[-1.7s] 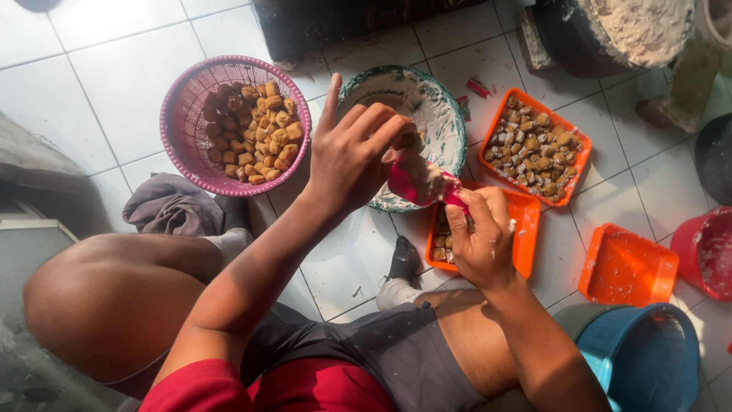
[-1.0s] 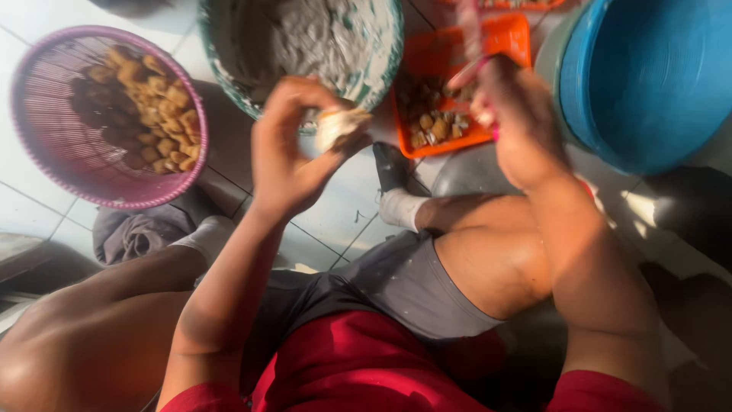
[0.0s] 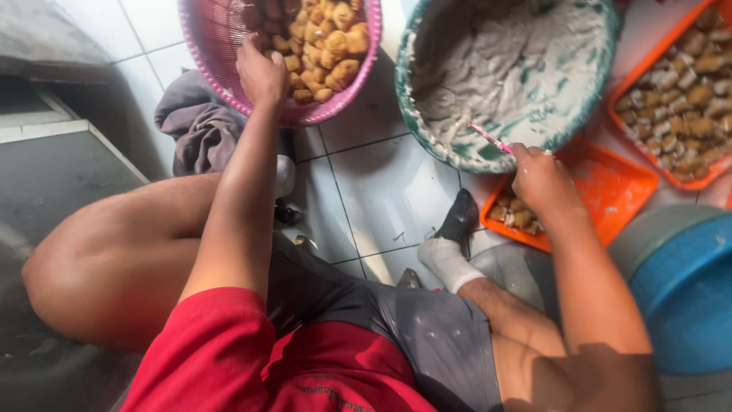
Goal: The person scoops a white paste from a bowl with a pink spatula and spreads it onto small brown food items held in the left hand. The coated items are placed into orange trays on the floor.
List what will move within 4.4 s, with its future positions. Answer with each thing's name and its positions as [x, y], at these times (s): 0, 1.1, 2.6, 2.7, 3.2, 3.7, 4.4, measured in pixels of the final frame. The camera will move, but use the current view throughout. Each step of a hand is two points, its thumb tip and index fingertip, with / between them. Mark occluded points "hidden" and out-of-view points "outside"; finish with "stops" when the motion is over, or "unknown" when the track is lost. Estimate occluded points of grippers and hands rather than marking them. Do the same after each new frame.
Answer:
pink spatula: [489, 138] [443, 88] [604, 160] [602, 159] [633, 184] [576, 181] [676, 219]
small brown fried tofu piece: hidden hidden [583, 129] [600, 147] [567, 152] [546, 112] [527, 142]
left hand: [275, 49]/[254, 27] [296, 42]/[288, 38] [569, 149]/[566, 128] [572, 177]/[581, 137] [573, 189]/[580, 129] [531, 125]/[572, 90] [519, 164]/[533, 129]
right hand: [527, 163]/[518, 147] [441, 108]/[437, 103] [604, 191]/[570, 187] [605, 194]/[582, 175] [629, 210]/[649, 203] [591, 215]/[607, 202] [714, 225]/[638, 236]

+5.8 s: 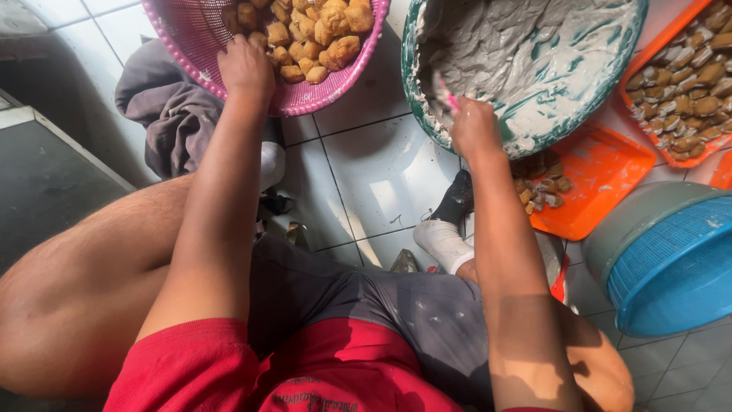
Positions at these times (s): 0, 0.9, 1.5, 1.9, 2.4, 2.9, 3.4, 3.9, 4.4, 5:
pink spatula: [448, 98] [637, 124] [666, 189] [681, 208] [670, 209] [622, 220] [674, 221] [680, 239] [572, 207] outside
small brown fried tofu piece: hidden [514, 113] [600, 218] [580, 232] [562, 223] [564, 168] [622, 261] [624, 205] [596, 198] [479, 190]
left hand: [260, 60]/[249, 42] [498, 102]/[523, 102] [600, 257]/[594, 215] [562, 220]/[563, 220] [576, 226]/[563, 214] [585, 177]/[571, 161] [617, 291]/[667, 215] [625, 245]/[635, 180] [592, 227]/[625, 186] [479, 198]/[482, 188]
right hand: [456, 109]/[454, 103] [563, 173]/[574, 156] [590, 222]/[608, 212] [613, 235]/[612, 224] [596, 248]/[605, 228] [643, 242]/[577, 240] [682, 260]/[660, 238] [671, 269]/[692, 253] [605, 245]/[584, 234] outside/[726, 316]

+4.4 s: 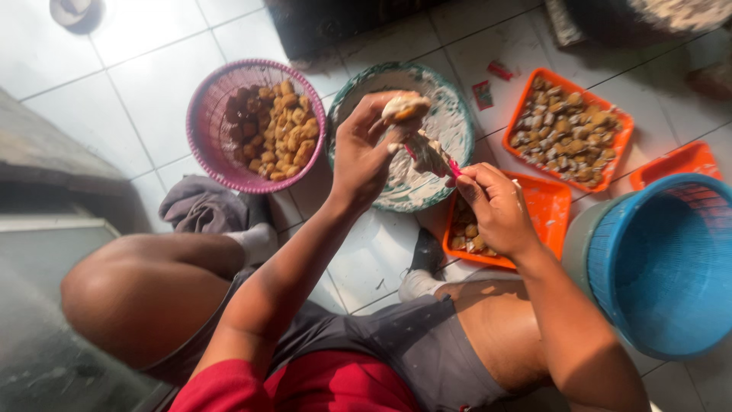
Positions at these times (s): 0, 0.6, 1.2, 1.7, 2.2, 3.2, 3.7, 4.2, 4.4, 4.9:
pink spatula: [441, 162] [594, 178] [587, 171] [416, 154] [374, 173] [482, 140] [462, 151] [479, 144] [475, 151] [452, 158]
small brown fried tofu piece: [405, 110] [430, 229] hidden hidden hidden hidden hidden hidden hidden hidden
small brown fried tofu piece: hidden hidden hidden hidden hidden [457, 180] [435, 117] [441, 127] [426, 128] [413, 105]
left hand: [413, 129]/[414, 100] [432, 235]/[433, 228] [435, 197]/[439, 183] [298, 125]/[288, 114] [294, 123]/[289, 114] [446, 174]/[455, 172] [425, 123]/[427, 115] [437, 154]/[432, 103] [437, 144]/[437, 119] [411, 109]/[415, 59]
right hand: [470, 181]/[461, 184] [612, 197]/[574, 214] [604, 164]/[568, 187] [428, 168]/[426, 163] [380, 181]/[374, 181] [467, 171]/[471, 165] [472, 167]/[453, 176] [484, 163]/[488, 157] [478, 170]/[488, 162] [471, 171]/[478, 160]

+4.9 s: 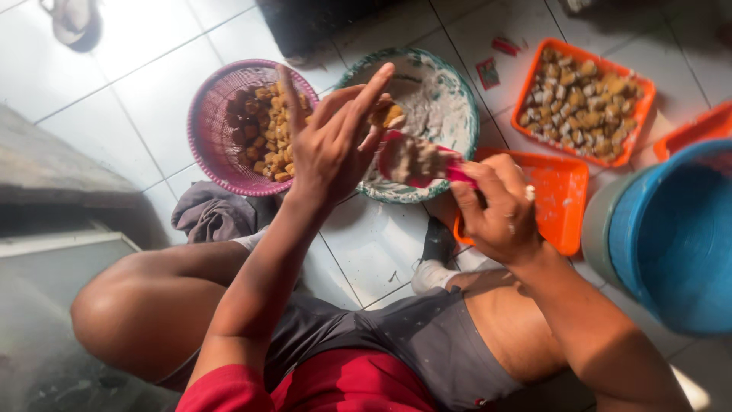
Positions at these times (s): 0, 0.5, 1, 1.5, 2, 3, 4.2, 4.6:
pink spatula: [437, 166] [481, 179] [638, 186] [548, 162] [416, 164] [424, 144] [491, 142] [484, 146]
small brown fried tofu piece: [388, 116] [438, 144] [480, 219] hidden hidden hidden hidden hidden
small brown fried tofu piece: hidden hidden hidden hidden hidden [313, 130] [457, 186] [451, 189]
left hand: [388, 119]/[381, 69] [438, 162]/[420, 97] [480, 223]/[478, 207] [421, 184]/[426, 161] [279, 158]/[278, 142] [312, 141]/[318, 122] [454, 195]/[454, 164] [447, 194]/[447, 169]
right hand: [458, 179]/[465, 166] [496, 200]/[477, 208] [661, 192]/[616, 201] [550, 172]/[530, 175] [429, 177]/[425, 166] [434, 162]/[434, 159] [467, 178]/[474, 177] [463, 187]/[470, 176]

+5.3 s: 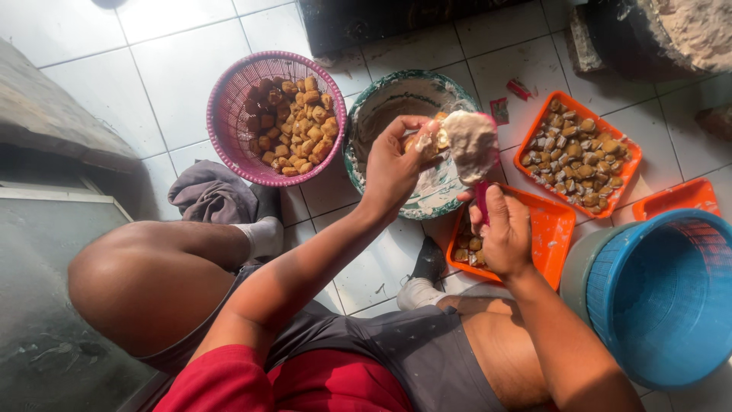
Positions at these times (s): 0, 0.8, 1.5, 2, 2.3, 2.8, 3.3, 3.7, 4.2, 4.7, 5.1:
pink spatula: [478, 174] [496, 172] [625, 202] [624, 207] [456, 164] [409, 181] [470, 184] [508, 161] [513, 162] [490, 166] [516, 165]
small brown fried tofu piece: [432, 133] [441, 138] [458, 204] hidden hidden hidden hidden hidden hidden hidden hidden
small brown fried tofu piece: hidden hidden hidden hidden hidden hidden hidden [436, 152] [479, 195] [470, 134] [482, 140]
left hand: [430, 129]/[435, 130] [448, 160]/[446, 114] [459, 217]/[459, 194] [488, 251]/[494, 228] [335, 129]/[332, 116] [306, 147]/[301, 135] [295, 133]/[289, 122] [419, 154]/[424, 168] [476, 193]/[479, 189] [466, 147]/[463, 135] [479, 173]/[463, 116]
right hand: [493, 189]/[464, 199] [500, 189]/[511, 179] [634, 208]/[613, 206] [637, 214]/[609, 216] [473, 182]/[466, 175] [423, 188]/[417, 184] [477, 197]/[472, 197] [480, 194]/[491, 186] [489, 191]/[491, 191] [498, 189]/[481, 189] [517, 183]/[526, 176]

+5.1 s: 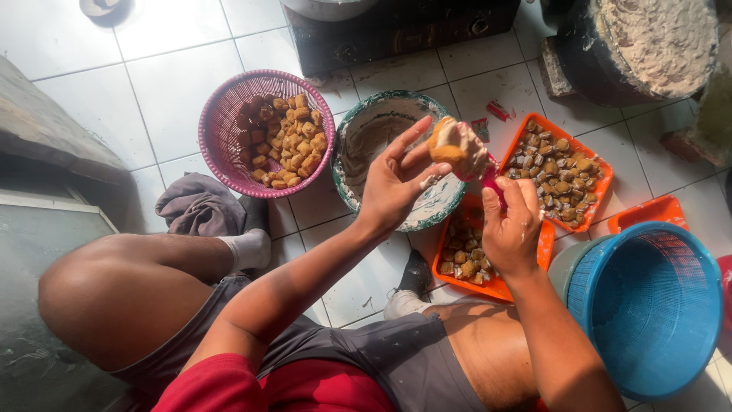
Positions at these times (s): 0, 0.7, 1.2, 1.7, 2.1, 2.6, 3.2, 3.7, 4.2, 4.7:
pink spatula: [485, 169] [475, 203] [553, 223] [592, 240] [481, 194] [380, 194] [440, 150] [484, 160] [479, 170] [471, 167]
small brown fried tofu piece: [448, 142] [431, 150] [483, 199] [475, 254] hidden hidden hidden hidden hidden hidden
small brown fried tofu piece: hidden hidden hidden hidden hidden hidden hidden [453, 189] [427, 157] [435, 153]
left hand: [445, 173]/[431, 120] [429, 162]/[439, 121] [477, 219]/[474, 175] [474, 263]/[477, 240] [315, 148]/[309, 134] [301, 174]/[290, 164] [285, 149]/[276, 145] [455, 196]/[458, 180] [423, 158]/[425, 153] [437, 162]/[435, 118]
right hand: [486, 187]/[495, 180] [491, 223]/[500, 213] [566, 251]/[543, 255] [601, 251]/[570, 249] [476, 216]/[474, 208] [393, 201]/[390, 197] [444, 171]/[441, 171] [458, 196]/[469, 190] [481, 187]/[463, 196] [476, 187]/[468, 183]

